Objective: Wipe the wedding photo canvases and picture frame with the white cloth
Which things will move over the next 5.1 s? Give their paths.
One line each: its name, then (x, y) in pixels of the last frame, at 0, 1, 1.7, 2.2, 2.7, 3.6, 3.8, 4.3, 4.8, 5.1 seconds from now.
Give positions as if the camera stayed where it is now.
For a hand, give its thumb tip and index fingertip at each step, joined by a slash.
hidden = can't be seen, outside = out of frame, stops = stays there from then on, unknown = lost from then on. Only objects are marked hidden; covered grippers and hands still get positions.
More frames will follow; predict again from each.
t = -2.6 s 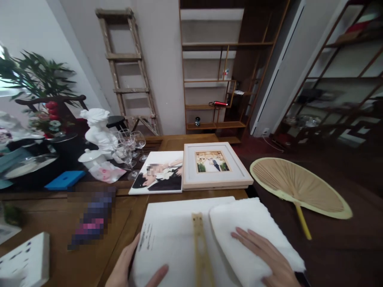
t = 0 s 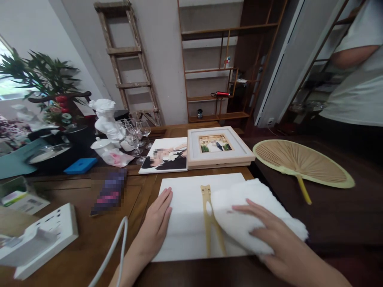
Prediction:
white cloth: (256, 214) (253, 206) (241, 188) (250, 212) (247, 203) (215, 209) (212, 242) (198, 206) (201, 209) (197, 256)
left hand: (170, 209)/(174, 192) (173, 201)/(175, 196) (172, 205)/(177, 188) stops
right hand: (265, 245)/(248, 241) (263, 236)/(243, 231) (249, 211)/(234, 207) (267, 246)/(251, 247) (258, 233)/(238, 231) (205, 242)/(196, 237) (198, 275)/(185, 256) (184, 241)/(179, 233) (189, 248)/(180, 237) outside/(167, 279)

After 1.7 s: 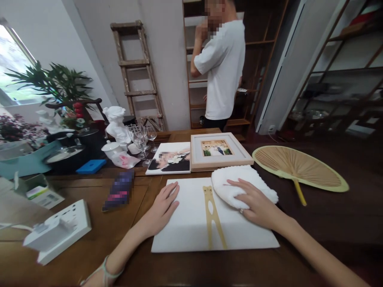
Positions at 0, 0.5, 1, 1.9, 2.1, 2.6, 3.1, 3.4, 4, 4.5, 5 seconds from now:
white cloth: (241, 187) (248, 209) (246, 201) (217, 207) (214, 235) (201, 203) (204, 205) (200, 246) (263, 206) (184, 180) (228, 181)
right hand: (248, 209)/(234, 206) (264, 239)/(249, 240) (256, 228)/(237, 226) (208, 235)/(199, 231) (201, 262)/(189, 246) (189, 233)/(184, 227) (193, 239)/(185, 229) (181, 285)/(173, 265) (271, 229)/(253, 219) (178, 183)/(174, 187) (215, 177)/(213, 178)

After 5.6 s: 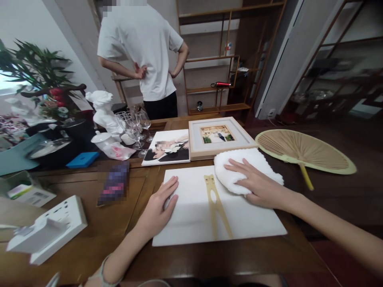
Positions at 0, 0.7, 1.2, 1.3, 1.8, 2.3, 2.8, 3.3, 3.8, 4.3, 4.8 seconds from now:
white cloth: (245, 171) (247, 180) (268, 218) (277, 231) (241, 171) (279, 236) (232, 174) (246, 215) (237, 206) (220, 181) (213, 235)
right hand: (251, 192)/(236, 191) (256, 206)/(239, 204) (280, 254)/(262, 259) (291, 274)/(274, 284) (241, 190)/(229, 186) outside/(267, 278) (222, 180)/(222, 184) (269, 253)/(241, 251) (240, 242)/(220, 237) (220, 203)/(204, 195) (196, 279)/(187, 254)

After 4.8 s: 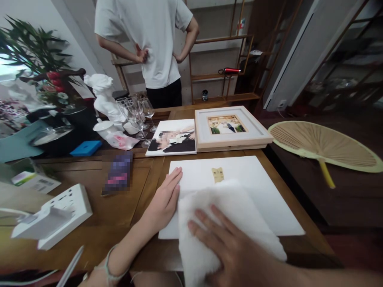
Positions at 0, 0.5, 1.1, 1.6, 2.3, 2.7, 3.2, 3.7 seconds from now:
white cloth: (221, 231) (211, 188) (212, 185) (209, 202) (213, 159) (270, 163) (216, 158) (267, 163)
right hand: (204, 276)/(194, 249) (194, 216)/(187, 208) (198, 213)/(189, 202) (223, 223)/(217, 227) (205, 167)/(198, 169) (264, 170)/(253, 167) (211, 173)/(201, 173) (263, 175)/(249, 173)

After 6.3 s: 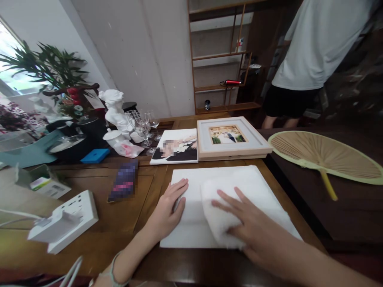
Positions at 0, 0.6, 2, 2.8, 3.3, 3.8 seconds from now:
white cloth: (242, 207) (228, 176) (218, 240) (223, 238) (190, 164) (232, 167)
right hand: (242, 239)/(225, 240) (232, 197)/(216, 193) outside/(189, 264) (212, 274)/(209, 278) (186, 177)/(176, 177) (231, 179)/(219, 178)

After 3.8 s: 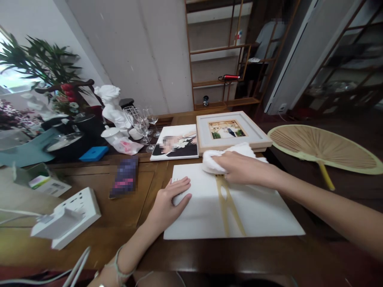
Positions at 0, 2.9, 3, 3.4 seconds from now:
white cloth: (232, 160) hidden (270, 225) (233, 168)

